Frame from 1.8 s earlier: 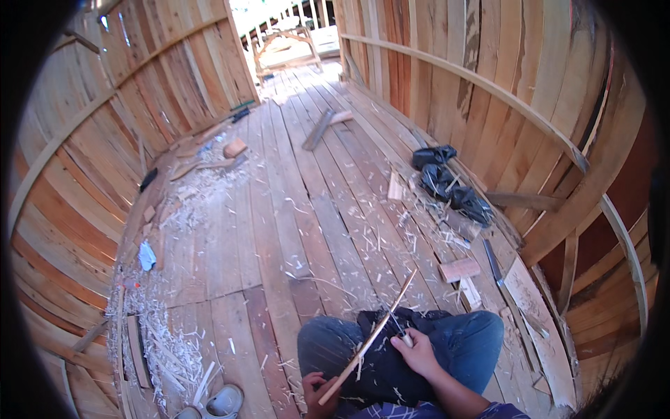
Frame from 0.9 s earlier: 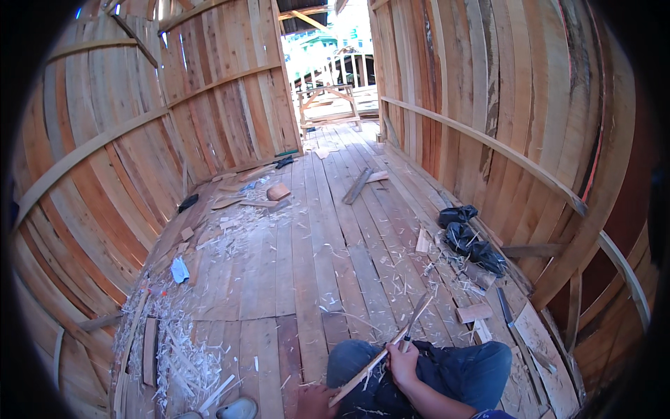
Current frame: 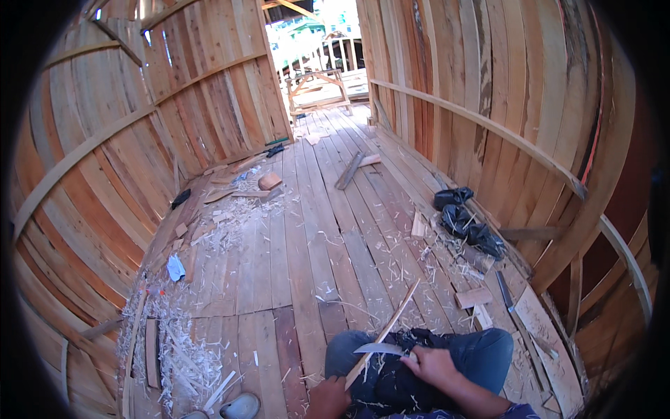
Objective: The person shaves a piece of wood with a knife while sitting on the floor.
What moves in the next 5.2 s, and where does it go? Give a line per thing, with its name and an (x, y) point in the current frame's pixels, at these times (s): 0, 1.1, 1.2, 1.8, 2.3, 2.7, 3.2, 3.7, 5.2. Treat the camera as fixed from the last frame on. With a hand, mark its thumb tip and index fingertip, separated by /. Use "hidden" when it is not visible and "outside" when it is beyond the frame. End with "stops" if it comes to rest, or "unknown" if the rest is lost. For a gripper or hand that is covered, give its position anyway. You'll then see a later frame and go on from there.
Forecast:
long tapered piece of wood: (383, 334) (381, 330) (381, 331) (381, 338) (375, 336) (375, 340) (374, 341) (346, 338) (375, 347)
curved knife with wooden handle: (389, 350) (395, 341) (398, 335) (382, 342) (396, 322) (400, 316) (446, 286) (373, 349) (440, 289)
left hand: (349, 391)/(343, 386) (348, 386)/(346, 382) (347, 387)/(345, 383) (346, 388)/(344, 381) (341, 389)/(338, 383) (339, 388)/(335, 384) (336, 389)/(330, 385) (326, 391)/(319, 388) (343, 388)/(336, 386)
right hand: (403, 361)/(417, 357) (414, 346)/(428, 344) (419, 340)/(432, 339) (400, 354)/(412, 354) (409, 335)/(425, 335) (411, 326)/(426, 325) (455, 297)/(463, 306) (392, 360)/(399, 356) (449, 305)/(459, 311)

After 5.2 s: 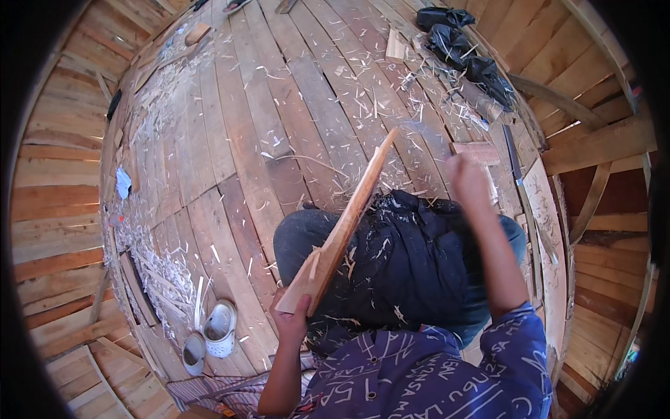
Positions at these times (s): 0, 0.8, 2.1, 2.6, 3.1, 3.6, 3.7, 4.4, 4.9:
long tapered piece of wood: (343, 227) (350, 227) (356, 232) (353, 232) (353, 233) (357, 232) (353, 233) (356, 238) (357, 240)
curved knife with wooden handle: (433, 140) (473, 142) (411, 175) (399, 205) (398, 207) (412, 184) (395, 212) (417, 179) (425, 179)
right hand: (447, 167)/(460, 177) (476, 163)/(482, 172) (428, 216)/(428, 228) (429, 223)/(428, 231) (427, 227)/(424, 232) (424, 228)/(422, 234) (424, 227)/(422, 234) (425, 223)/(418, 216) (437, 221)/(431, 215)

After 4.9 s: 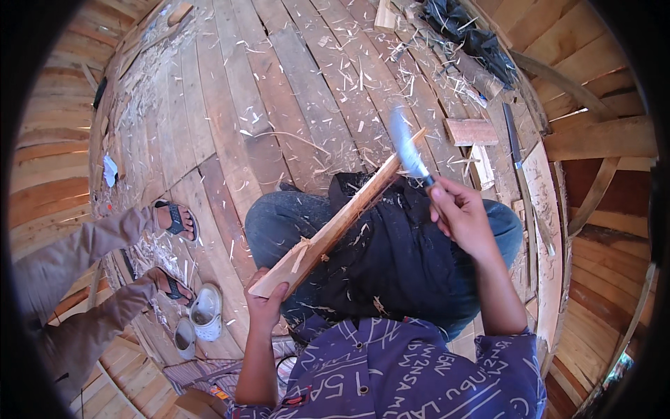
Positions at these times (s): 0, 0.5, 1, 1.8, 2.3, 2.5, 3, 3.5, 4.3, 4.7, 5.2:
curved knife with wooden handle: (412, 158) (380, 197) (367, 209) (418, 159) (358, 227) (353, 219) (411, 165) (376, 219) (374, 220) (388, 196) (363, 227)
right hand: (424, 207)/(418, 199) (413, 210)/(408, 214) (396, 239)/(389, 230) (420, 205)/(411, 198) (395, 231)/(386, 226) (388, 238)/(381, 230) (415, 214)/(415, 205) (408, 239)/(410, 230) (405, 235)/(403, 239) (416, 216)/(408, 218) (400, 240)/(395, 238)

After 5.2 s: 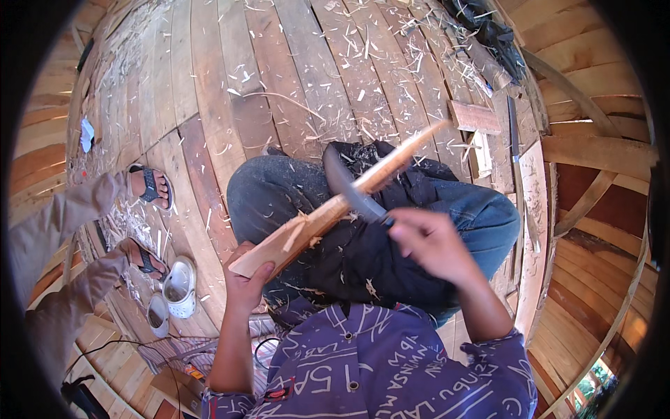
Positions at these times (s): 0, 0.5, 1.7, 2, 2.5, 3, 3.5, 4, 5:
long tapered piece of wood: (333, 207) (341, 214) (346, 202) (349, 202) (346, 196) (345, 198) (345, 198) (345, 200) (337, 205)
curved knife with wooden handle: (361, 202) (478, 154) (383, 201) (397, 200) (382, 194) (378, 199) (416, 171) (427, 166) (444, 168)
left hand: (272, 261)/(262, 256) (272, 281)/(270, 272) (269, 274)/(268, 267) (270, 273)/(268, 264) (275, 271)/(271, 261) (274, 272)/(271, 260) (274, 275)/(271, 258) (273, 276)/(270, 259) (270, 268)/(269, 259)
right hand: (402, 219)/(394, 217) (478, 193)/(464, 187) (421, 219)/(404, 226) (432, 216)/(409, 236) (405, 228)/(392, 228) (416, 226)/(405, 230) (433, 211)/(410, 219) (413, 217)/(398, 226) (429, 207)/(401, 218)

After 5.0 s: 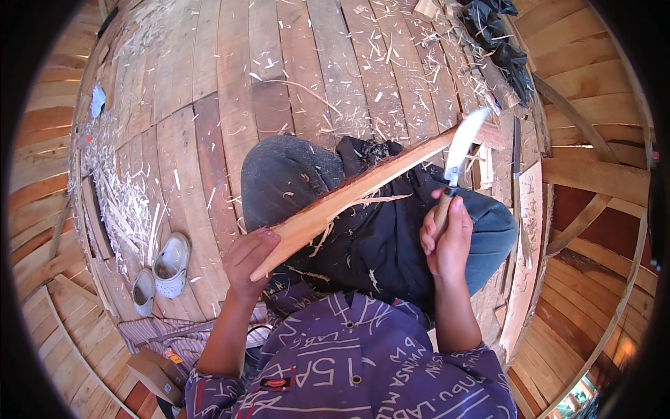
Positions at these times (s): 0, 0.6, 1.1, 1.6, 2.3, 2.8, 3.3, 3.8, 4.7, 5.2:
long tapered piece of wood: (349, 193) (356, 184) (354, 186) (356, 184) (354, 178) (350, 176) (376, 182) (372, 172) (362, 165) (354, 165)
curved knife with wooden handle: (454, 168) (358, 197) (363, 197) (362, 202) (374, 188) (366, 205) (387, 196) (497, 168) (370, 188) (363, 171)
left hand: (273, 248)/(274, 238) (274, 244)/(273, 235) (275, 242)/(274, 234) (277, 238)/(275, 230) (281, 235)/(277, 226) (283, 237)/(275, 229) (290, 244)/(283, 236) (284, 242)/(277, 235) (282, 227)/(276, 220) (279, 224)/(274, 217)
right hand: (438, 203)/(409, 211) (392, 224)/(380, 233) (402, 226)/(397, 233) (387, 242)/(379, 242) (405, 220)/(397, 226) (397, 240)/(386, 244) (424, 229)/(401, 244) (438, 232)/(420, 239) (403, 208)/(378, 237) (392, 201)/(375, 224)

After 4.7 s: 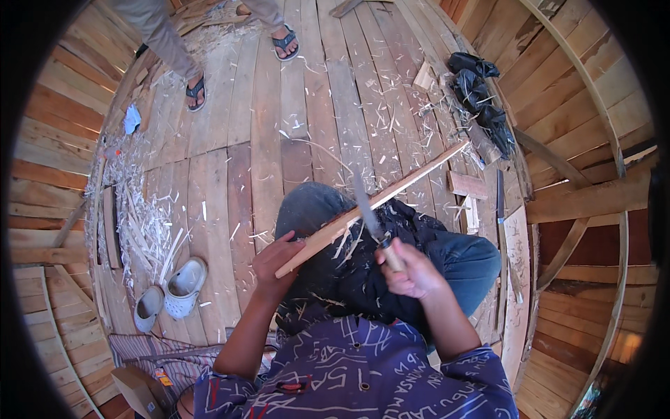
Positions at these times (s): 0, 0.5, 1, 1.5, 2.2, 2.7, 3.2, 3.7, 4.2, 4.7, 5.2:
long tapered piece of wood: (366, 206) (360, 207) (360, 204) (358, 204) (356, 202) stops
curved knife with wooden handle: (372, 222) (367, 210) (384, 200) (363, 210) (359, 209) (433, 178) (352, 207) (352, 208) (427, 176) (357, 216) (348, 209)
right hand: (396, 236)/(378, 259) (388, 231)/(376, 249) (404, 222)/(382, 241) (385, 227)/(372, 251) (381, 226)/(368, 251) (430, 203)/(413, 212) (385, 222)/(368, 244) (366, 237)/(365, 245) (404, 213)/(394, 226) (367, 234)/(375, 231) (367, 229)/(358, 247)

